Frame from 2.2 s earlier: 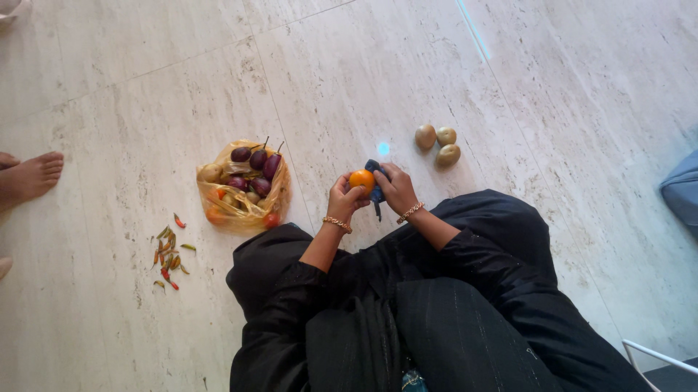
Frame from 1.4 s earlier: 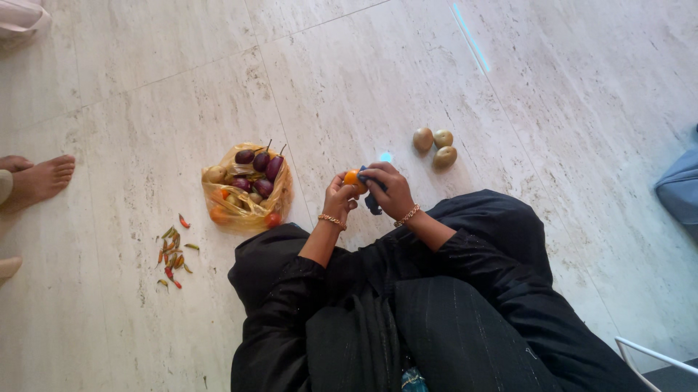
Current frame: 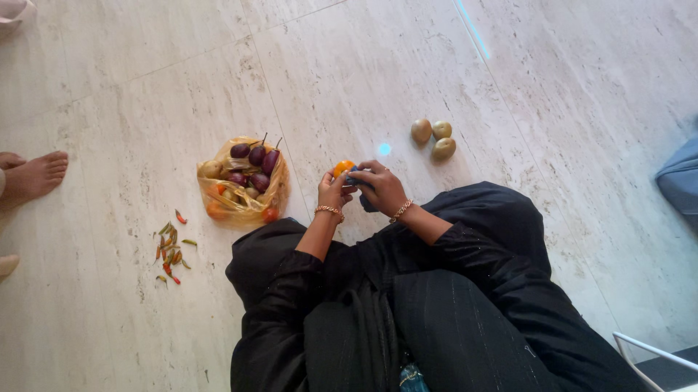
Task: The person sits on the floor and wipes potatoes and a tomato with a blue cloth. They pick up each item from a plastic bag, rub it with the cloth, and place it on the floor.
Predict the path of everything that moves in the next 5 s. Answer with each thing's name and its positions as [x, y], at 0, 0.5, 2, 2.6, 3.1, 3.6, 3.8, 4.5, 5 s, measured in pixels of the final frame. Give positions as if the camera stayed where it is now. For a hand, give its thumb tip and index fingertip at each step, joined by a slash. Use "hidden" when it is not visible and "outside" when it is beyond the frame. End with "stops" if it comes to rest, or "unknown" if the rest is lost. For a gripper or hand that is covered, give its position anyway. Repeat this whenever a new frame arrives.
orange tomato: [344, 171] [352, 177] [355, 182] [361, 175] [355, 173] [350, 181] [357, 192] [338, 173] [356, 180]
blue cloth: [362, 191] [373, 183] [370, 186] [374, 186] [370, 189] [357, 176] [355, 177] [350, 178] [375, 184]
left hand: [345, 172]/[342, 169] [343, 174]/[353, 171] [352, 181]/[353, 176] [360, 185]/[352, 168] [360, 180]/[348, 165] [368, 184]/[360, 177] [373, 202]/[366, 192] [352, 176]/[343, 167] [352, 172]/[359, 186]
right hand: [360, 185]/[351, 174] [370, 173]/[366, 163] [366, 175]/[361, 169] [376, 162]/[365, 163] [363, 183]/[365, 163] [369, 185]/[354, 167] [368, 195]/[351, 180] [370, 186]/[344, 171] [377, 186]/[362, 160]

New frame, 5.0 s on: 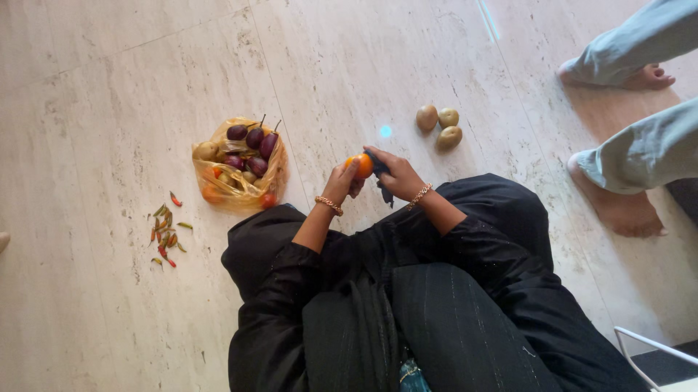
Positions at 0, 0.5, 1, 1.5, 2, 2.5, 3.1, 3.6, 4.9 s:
orange tomato: [359, 167] [346, 157] [364, 168] [344, 157] [363, 176] [373, 156] [392, 133] [392, 134] [394, 141]
blue cloth: [380, 172] [355, 166] [378, 171] [355, 169] [384, 176] [383, 157] [396, 140] [395, 143] [397, 148]
small purple eggplant: [234, 162] [234, 162] [234, 162] [234, 162] [234, 162] [234, 162] [234, 162] [234, 162] [219, 153]
left hand: [356, 159]/[362, 173] [332, 151]/[350, 158] [348, 156]/[365, 173] [341, 154]/[354, 162] [344, 156]/[365, 184] [365, 168]/[363, 157] [335, 143]/[338, 133] [247, 163]/[234, 158] [237, 142]/[226, 148]
right hand: [382, 174]/[366, 146] [373, 180]/[352, 156] [382, 173]/[370, 141] [378, 179]/[356, 152] [371, 193]/[359, 159] [370, 165]/[375, 144] [387, 143]/[397, 121] [385, 143]/[396, 123] [397, 152]/[409, 120]

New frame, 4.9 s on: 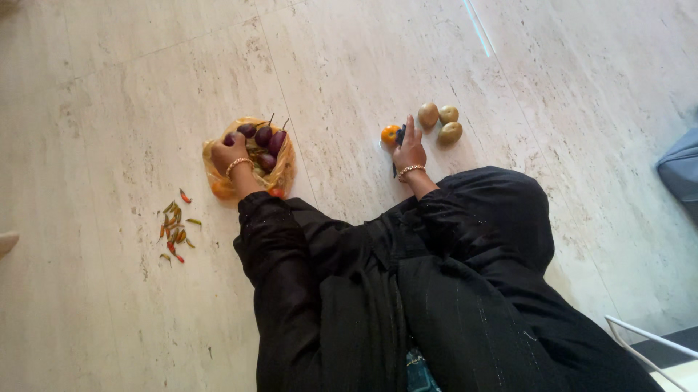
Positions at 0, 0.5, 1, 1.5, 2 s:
blue cloth: [399, 142] [376, 159] [381, 165] [394, 154] [374, 168]
small purple eggplant: [230, 139] [319, 137] [377, 162] [380, 146] [377, 151]
left hand: [241, 135]/[230, 142] [311, 147]/[311, 124] [373, 152]/[379, 162] [369, 152]/[384, 164] [364, 155]/[380, 160]
right hand: [400, 145]/[411, 114] [374, 161]/[371, 143] [385, 165]/[379, 155] [391, 154]/[388, 147] [381, 169]/[375, 159]

